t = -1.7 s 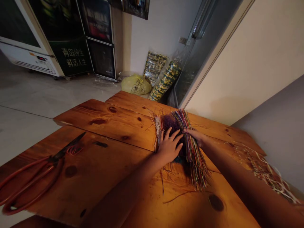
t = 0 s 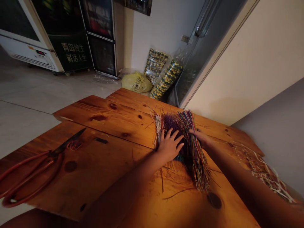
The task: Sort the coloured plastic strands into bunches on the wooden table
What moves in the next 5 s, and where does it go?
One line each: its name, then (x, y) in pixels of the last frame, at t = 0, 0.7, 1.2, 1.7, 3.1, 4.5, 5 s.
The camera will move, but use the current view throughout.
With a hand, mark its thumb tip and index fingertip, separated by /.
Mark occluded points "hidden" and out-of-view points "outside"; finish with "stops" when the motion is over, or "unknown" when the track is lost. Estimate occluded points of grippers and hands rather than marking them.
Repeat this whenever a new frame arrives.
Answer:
bundle of mixed-colour plastic strands: (194, 149) (194, 148) (194, 149) (197, 151) (207, 153) hidden hidden
left hand: (184, 144)/(185, 136) (187, 148)/(188, 139) (187, 148)/(187, 140) (187, 148)/(187, 140) (186, 147)/(186, 140) (218, 183)/(219, 167) (194, 163)/(192, 153)
right hand: (187, 132)/(187, 131) (187, 131)/(187, 130) (185, 134)/(185, 130) (187, 130)/(186, 131) (201, 135)/(200, 135) unknown

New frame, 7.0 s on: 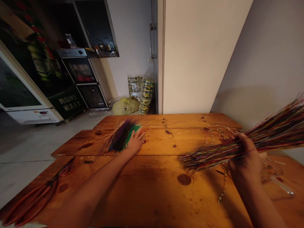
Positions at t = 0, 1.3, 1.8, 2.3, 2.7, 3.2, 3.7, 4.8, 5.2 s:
bundle of mixed-colour plastic strands: (243, 146) hidden hidden (264, 147) (209, 141) (192, 145) (171, 134) (154, 124) (154, 121)
pile of sorted purple, green and orange strands: (124, 136) (129, 137) (121, 144) stops
left hand: (143, 142)/(148, 139) (146, 132)/(144, 144) (123, 134)/(123, 133) (117, 126)/(117, 125) (128, 124)/(130, 114) (202, 175)/(196, 145) (186, 145)/(180, 140) (179, 137)/(172, 128) (180, 132)/(172, 129)

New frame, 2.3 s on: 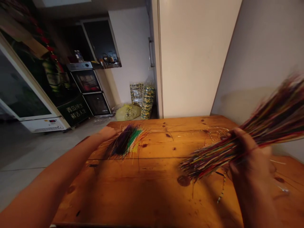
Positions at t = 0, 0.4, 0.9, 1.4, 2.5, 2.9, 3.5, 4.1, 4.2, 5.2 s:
bundle of mixed-colour plastic strands: (244, 142) (200, 140) (185, 145) (167, 135) (150, 126) (149, 124) (126, 120) (129, 124) (124, 120) (95, 124)
left hand: (119, 131)/(120, 130) (129, 128)/(131, 119) (195, 172)/(190, 145) (180, 144)/(175, 140) (171, 137)/(166, 130) (172, 132)/(165, 131) (144, 119)/(141, 122) (146, 120)/(144, 125) (139, 118)/(138, 122) (109, 118)/(105, 121)
right hand: (233, 130)/(240, 131) (184, 140)/(188, 140) (174, 144)/(178, 140) (185, 145)/(184, 136) (177, 146)/(167, 148) (180, 145)/(169, 148) (170, 161)/(163, 165) (164, 166)/(161, 178) (167, 167)/(170, 181) (208, 145)/(207, 148)

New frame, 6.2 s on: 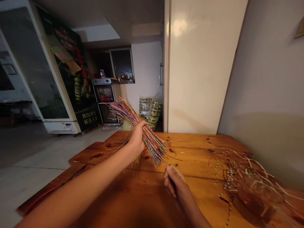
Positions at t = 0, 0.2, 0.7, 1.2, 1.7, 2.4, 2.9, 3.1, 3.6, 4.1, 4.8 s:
bundle of mixed-colour plastic strands: (139, 129) (133, 124) (112, 123) (115, 129) (130, 132) (133, 132) (122, 128) (117, 126) (126, 131) (141, 135) (137, 139)
left hand: (148, 124)/(146, 127) (144, 121)/(141, 124) (125, 122)/(121, 123) (126, 131)/(123, 131) (145, 133)/(142, 136) (149, 137)/(146, 139) unknown
right hand: (168, 167)/(164, 179) (177, 169)/(175, 180) (231, 158)/(229, 161) (204, 164)/(206, 168) (156, 186)/(153, 181) (161, 174)/(161, 178) (194, 162)/(195, 164) (212, 161)/(217, 166) (191, 161)/(190, 163) (166, 171)/(158, 174) (167, 180)/(162, 181)

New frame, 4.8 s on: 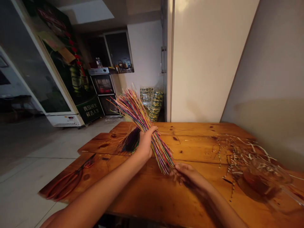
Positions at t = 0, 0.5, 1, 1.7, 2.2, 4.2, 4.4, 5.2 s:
bundle of mixed-colour plastic strands: (145, 128) (140, 137) (134, 136) (155, 151) (168, 151) (171, 153) (171, 165) (167, 173)
left hand: (158, 128)/(155, 128) (148, 129)/(146, 132) (143, 130)/(141, 133) (167, 144)/(165, 147) (178, 155)/(172, 150) (180, 155)/(177, 154) unknown
right hand: (175, 165)/(170, 166) (170, 171)/(168, 177) (207, 144)/(203, 145) (168, 161)/(173, 164) (159, 174)/(157, 161) (163, 160)/(161, 157) (164, 161)/(163, 161) (175, 165)/(174, 156)

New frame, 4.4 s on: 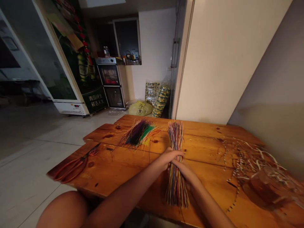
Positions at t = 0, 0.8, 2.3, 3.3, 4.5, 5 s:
bundle of mixed-colour plastic strands: (176, 163) (171, 169) stops
right hand: (170, 159)/(168, 158) (180, 163)/(178, 155) (184, 162)/(181, 163) (180, 164)/(177, 160) (182, 159)/(179, 157) (172, 161)/(165, 166)

